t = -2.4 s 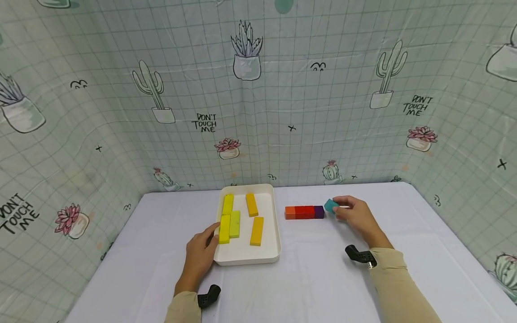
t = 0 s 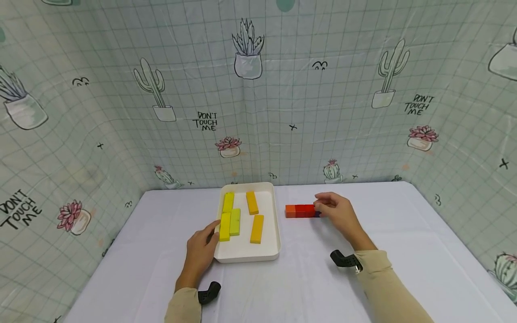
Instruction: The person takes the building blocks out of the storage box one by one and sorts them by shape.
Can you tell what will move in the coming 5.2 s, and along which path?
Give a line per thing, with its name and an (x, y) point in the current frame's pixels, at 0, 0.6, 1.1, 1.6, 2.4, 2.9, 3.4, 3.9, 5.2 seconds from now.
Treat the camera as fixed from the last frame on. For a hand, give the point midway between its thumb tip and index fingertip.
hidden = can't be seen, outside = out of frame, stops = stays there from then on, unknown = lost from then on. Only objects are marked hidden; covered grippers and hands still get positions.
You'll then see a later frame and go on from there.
right hand: (316, 200) (302, 210) (288, 213) (271, 211) (258, 219) (257, 222) (256, 226) (255, 228) (255, 218)

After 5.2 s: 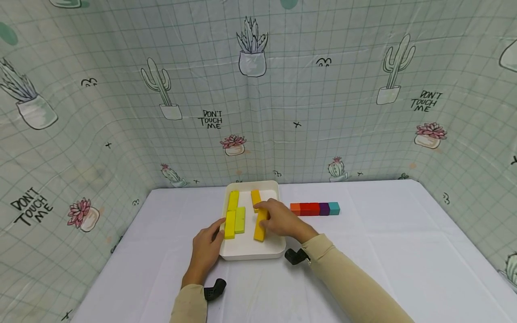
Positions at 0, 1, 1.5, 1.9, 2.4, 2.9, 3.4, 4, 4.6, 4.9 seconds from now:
orange-yellow rectangular block: (261, 225) (281, 214) (290, 219) (301, 221) (304, 235) (302, 240) (302, 241) (301, 247) stops
right hand: (259, 216) (282, 199) (291, 206) (300, 210) (302, 220) (300, 225) (300, 227) (302, 223) (299, 218) (289, 218)

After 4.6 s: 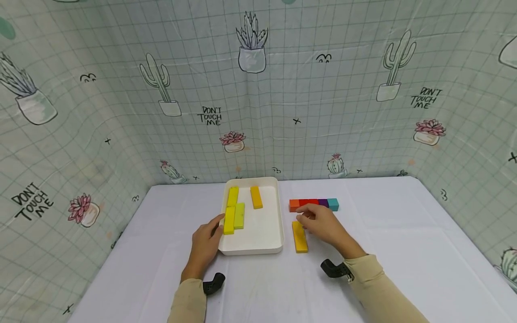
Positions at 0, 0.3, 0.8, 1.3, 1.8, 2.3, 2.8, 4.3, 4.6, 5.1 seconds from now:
right hand: (298, 215) (288, 215) (272, 201) (265, 192) (259, 191) (257, 194) stops

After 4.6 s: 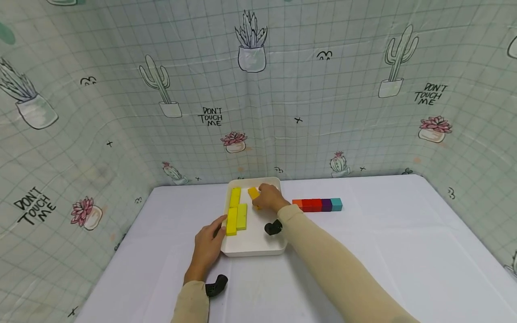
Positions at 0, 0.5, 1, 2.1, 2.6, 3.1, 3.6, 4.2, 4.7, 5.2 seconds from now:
orange-yellow rectangular block: (254, 196) (255, 198) (255, 201) (257, 202) (261, 198) (267, 199) (275, 201) (285, 205) (297, 212) (306, 216)
right hand: (259, 195) (257, 193) (256, 196) (260, 191) (265, 189) (271, 190) (278, 191) (289, 195) (302, 201) (310, 204)

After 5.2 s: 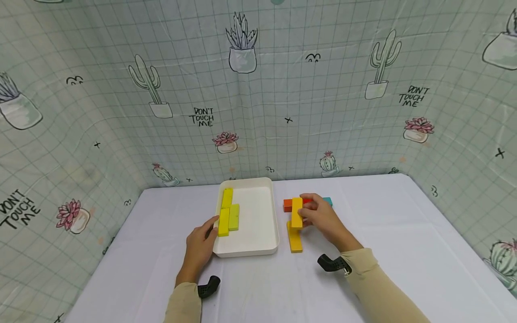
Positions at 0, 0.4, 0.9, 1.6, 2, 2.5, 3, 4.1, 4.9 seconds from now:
orange-yellow rectangular block: (296, 214) (302, 217) (307, 225) (307, 235) (306, 237) (304, 237) (305, 227) stops
right hand: (301, 202) (305, 206) (308, 212) (307, 221) (306, 224) (307, 224) (295, 213) (249, 195) (240, 205)

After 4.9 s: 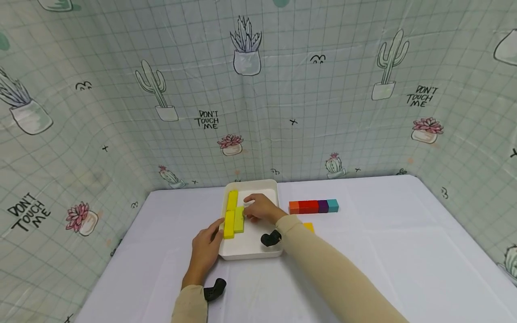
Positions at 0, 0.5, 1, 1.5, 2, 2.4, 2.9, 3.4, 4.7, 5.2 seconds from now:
lime-yellow rectangular block: (239, 219) (239, 220) (240, 220) (241, 220) (243, 215) (244, 207) (253, 204) (262, 206) (285, 217) (297, 219)
right hand: (245, 207) (243, 212) (245, 212) (246, 211) (246, 206) (247, 198) (257, 194) (266, 195) (288, 204) (300, 208)

